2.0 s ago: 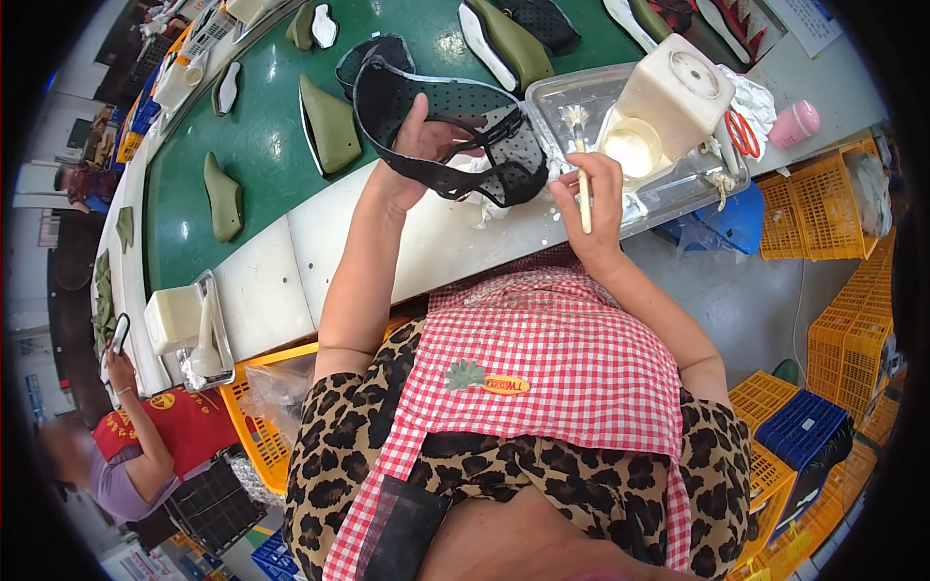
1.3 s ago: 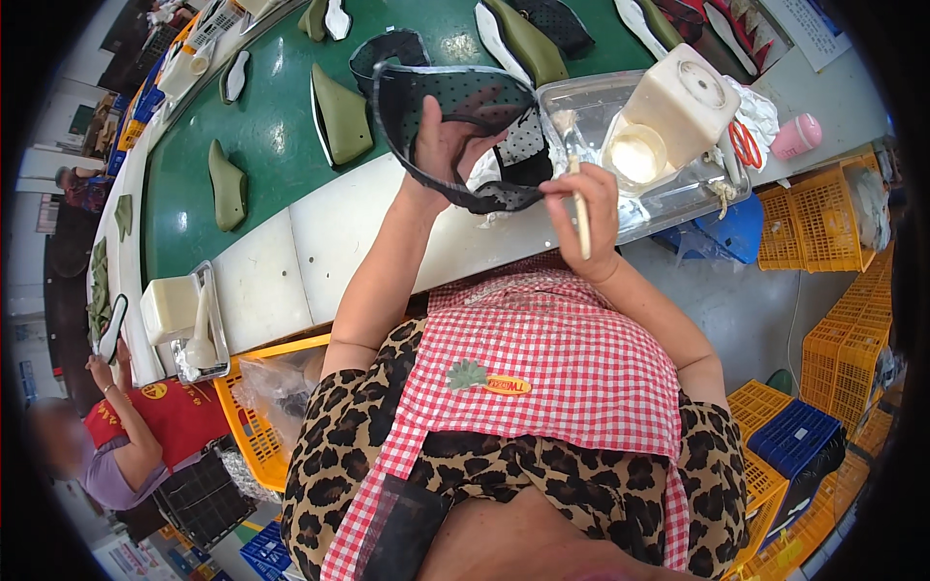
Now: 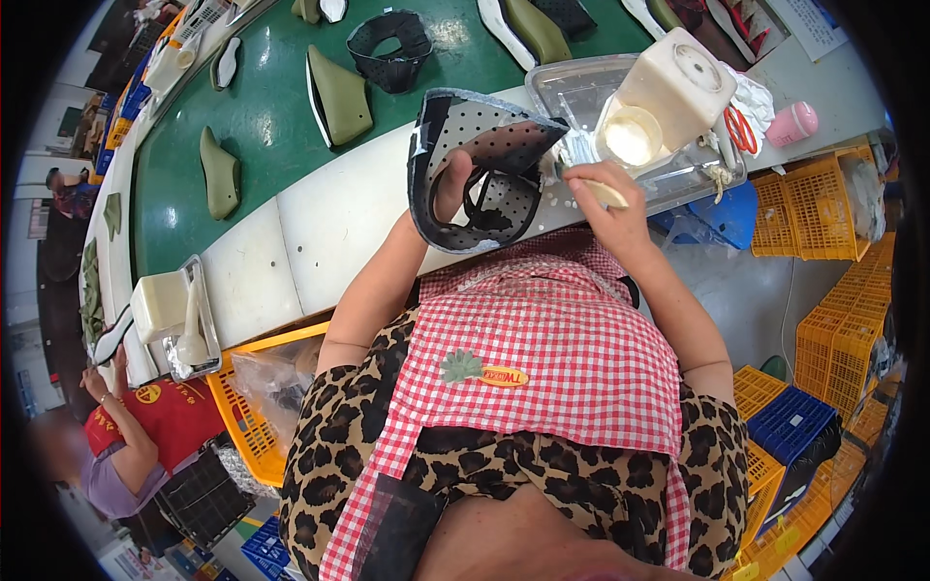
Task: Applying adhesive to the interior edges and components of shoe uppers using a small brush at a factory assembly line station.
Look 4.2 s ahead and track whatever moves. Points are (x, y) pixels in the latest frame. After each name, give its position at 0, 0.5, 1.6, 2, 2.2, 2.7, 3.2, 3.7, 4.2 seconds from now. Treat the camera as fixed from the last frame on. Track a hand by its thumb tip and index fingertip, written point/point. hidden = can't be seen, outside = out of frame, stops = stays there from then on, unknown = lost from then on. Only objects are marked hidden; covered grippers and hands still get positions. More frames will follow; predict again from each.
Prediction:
wooden-handled glue brush: (586, 183) (611, 190) (566, 247) (598, 192) (586, 161) (593, 201) (477, 87) (428, 23) outside
black dotted mesh shoe upper: (480, 167) (486, 174) (470, 171) (464, 174) (468, 176) (465, 162) (459, 187) (483, 148) (458, 130)
left hand: (456, 156)/(520, 132) (457, 166)/(524, 128) (439, 162)/(493, 119) (437, 163)/(507, 118) (440, 165)/(510, 122) (440, 130)/(490, 118) (449, 185)/(470, 177) (393, 180)/(421, 177) (357, 192)/(370, 159)
right hand: (575, 184)/(572, 177) (597, 185)/(588, 180) (562, 257)/(552, 252) (585, 196)/(575, 189) (578, 162)/(569, 159) (592, 196)/(578, 197) (497, 143)/(459, 115) (445, 71)/(399, 35) (434, 34)/outside

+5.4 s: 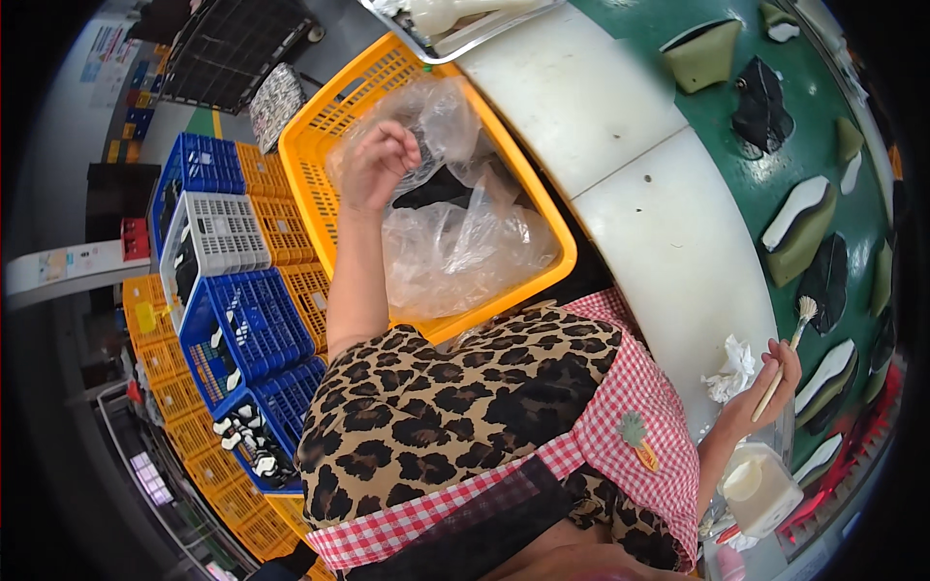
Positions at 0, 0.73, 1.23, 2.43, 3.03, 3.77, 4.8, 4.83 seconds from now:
wooden-handled glue brush: (785, 357) (771, 364) (769, 373) (780, 416) (777, 347) (783, 329) (745, 440) (744, 442)
black dotted mesh shoe upper: hidden hidden (439, 193) (708, 253) (709, 305) (687, 346) (660, 414) (661, 414)
left hand: (407, 148)/(419, 137) (456, 168)/(456, 168) (418, 156)/(416, 156) (622, 310)/(645, 316) (680, 255)/(705, 223) (698, 257)/(700, 262) (695, 410)/(708, 403) (695, 414)/(704, 408)
right hand: (773, 363)/(780, 345) (759, 370)/(768, 351) (757, 376)/(766, 359) (767, 418)/(776, 394) (755, 342)/(774, 337) (758, 333)/(770, 327) (729, 432)/(745, 431) (727, 434)/(744, 432)

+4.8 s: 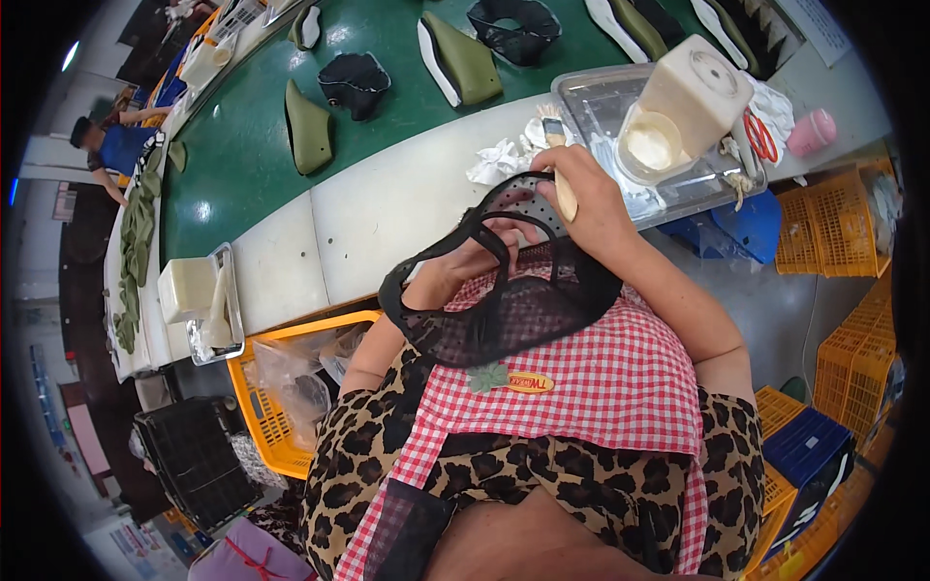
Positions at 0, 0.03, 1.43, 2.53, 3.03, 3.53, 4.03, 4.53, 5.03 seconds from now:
wooden-handled glue brush: (558, 163) (561, 163) (675, 169) (679, 192) (667, 212) (676, 198) (680, 200) (664, 209) (674, 199)
black dotted mesh shoe upper: (501, 276) (504, 274) (538, 214) (543, 224) (548, 206) (548, 206) (544, 205) (547, 199) (545, 169)
left hand: (511, 232)/(533, 206) (520, 231)/(541, 210) (586, 197)/(604, 201) (568, 163)/(581, 159) (560, 137)/(580, 126) (560, 134)/(580, 121) (555, 133)/(575, 120) (544, 124)/(562, 106) (519, 96)/(533, 79)
right hand: (545, 186)/(541, 165) (548, 189)/(544, 166) (661, 171)/(659, 165) (662, 191)/(663, 178) (658, 212)/(663, 202) (667, 195)/(672, 186) (670, 195)/(675, 186) (657, 204)/(657, 193) (658, 199)/(652, 181)

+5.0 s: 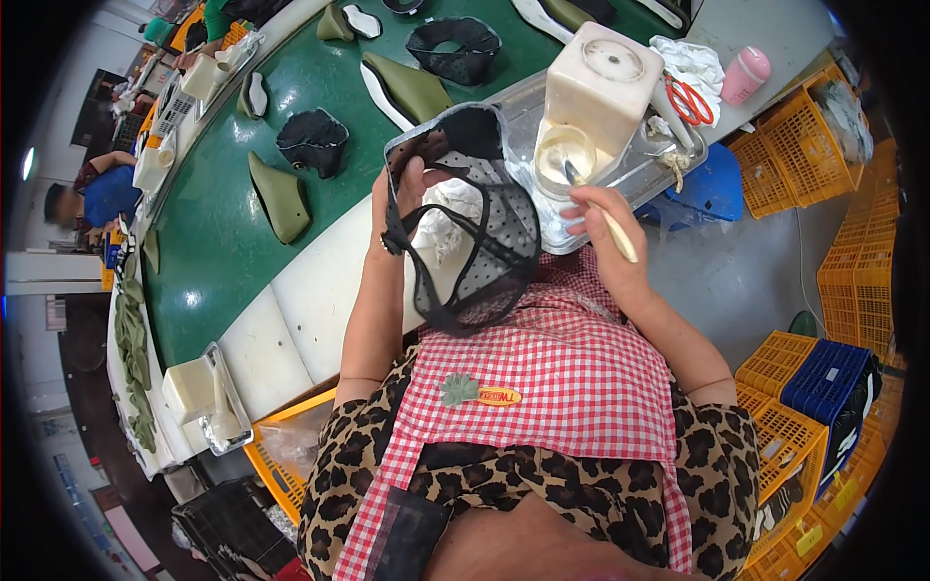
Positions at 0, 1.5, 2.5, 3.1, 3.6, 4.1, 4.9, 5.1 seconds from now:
wooden-handled glue brush: (597, 208) (471, 163) (480, 137) (525, 202) (507, 194) (507, 191) (594, 170) (601, 169)
black dotted mesh shoe upper: (462, 218) (398, 209) (430, 195) (381, 189) (375, 193) (375, 190) (388, 194) (377, 177)
left hand: (415, 156)/(427, 131) (388, 183)/(412, 167) (416, 159)/(435, 142) (372, 159)/(392, 139) (363, 161)/(384, 143) (364, 161)/(385, 142) (352, 164)/(392, 156) (350, 152)/(392, 141)
right hand: (579, 214)/(570, 196) (449, 215)/(452, 157) (468, 145)/(460, 128) (516, 204)/(509, 194) (499, 198)/(491, 186) (499, 199)/(493, 187) (589, 172)/(589, 163) (590, 172)/(592, 162)

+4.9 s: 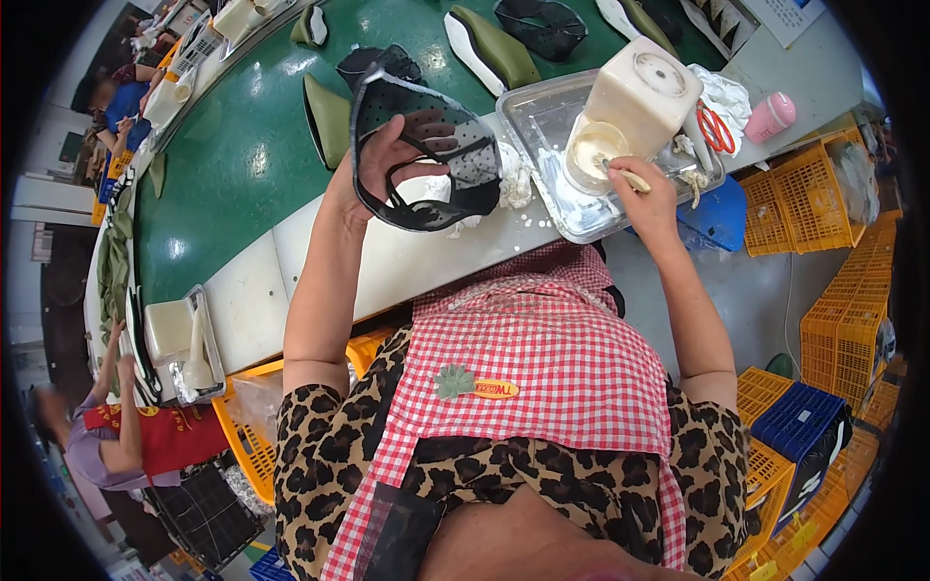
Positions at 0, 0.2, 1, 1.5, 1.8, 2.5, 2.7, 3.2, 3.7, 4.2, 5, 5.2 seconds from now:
wooden-handled glue brush: (622, 171) (631, 171) (559, 173) (576, 211) (554, 201) (547, 275) (549, 284) (574, 209) (466, 191) (476, 77) (508, 52) (539, 104)
black dotted mesh shoe upper: (424, 151) (418, 132) (461, 172) (470, 188) (470, 193) (446, 191) (449, 192) (431, 190) (454, 227) (475, 182) (402, 181) (323, 146)
left hand: (398, 113)/(434, 117) (401, 100)/(438, 101) (444, 133)/(484, 134) (436, 161)/(469, 162) (442, 166)/(485, 161) (435, 178)/(445, 153) (430, 183)/(442, 157) (380, 157)/(449, 140) (449, 208)/(466, 200) (415, 229)/(441, 202) (343, 193)/(349, 183) (272, 162)/(274, 157)
right hand: (617, 172)/(618, 164) (619, 172)/(622, 163) (547, 170)/(547, 165) (553, 210)/(550, 208) (543, 201)/(543, 198) (537, 281)/(532, 270) (539, 294)/(534, 283) (557, 214)/(551, 205) (493, 226)/(455, 221) (493, 111)/(457, 82) (503, 94)/(498, 52) (539, 125)/(539, 98)

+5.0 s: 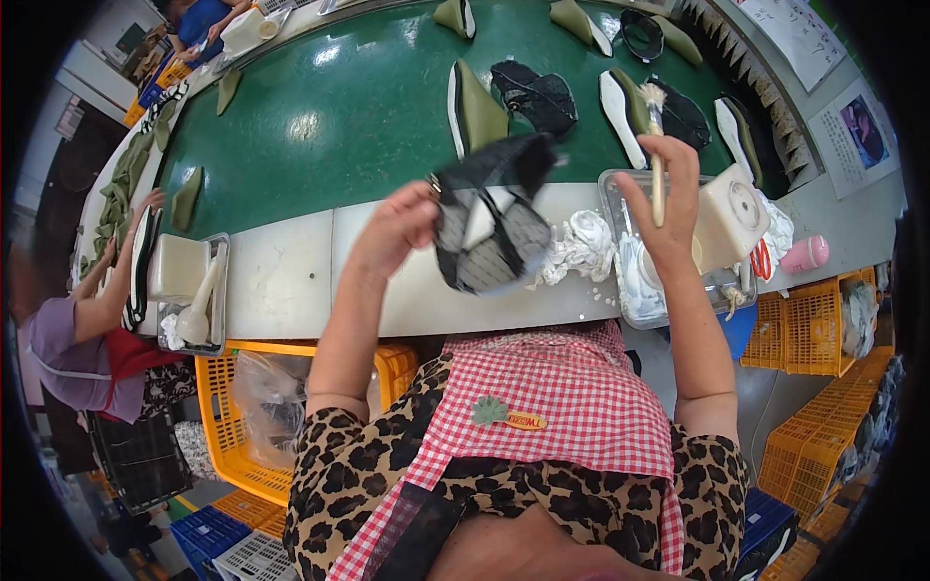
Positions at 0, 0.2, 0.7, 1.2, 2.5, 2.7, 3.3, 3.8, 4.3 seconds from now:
wooden-handled glue brush: (657, 153) (657, 203) (659, 291) (637, 280) (574, 297) stops
black dotted mesh shoe upper: (490, 215) (416, 147) (405, 120) (405, 120) (405, 120) (405, 120) (405, 120) hidden hidden
crumpled white rag: (583, 244) (583, 244) (583, 244) (632, 281) (567, 248) (552, 310) (587, 271) (526, 299) (420, 359)
left hand: (433, 205)/(440, 197) (361, 141)/(363, 138) (391, 171)/(393, 165) (583, 249)/(595, 221) (500, 268)/(508, 248) (502, 336)/(512, 313) (513, 292)/(522, 285) (519, 289)/(527, 279) (364, 369)/(369, 364)
right hand: (624, 178)/(641, 143) (640, 215)/(650, 193) (652, 291)/(656, 278) (656, 306)/(645, 277) (624, 375)/(627, 361) (643, 390)/(646, 375) (690, 357)/(689, 342) (625, 361)/(617, 352) (494, 304)/(496, 290)

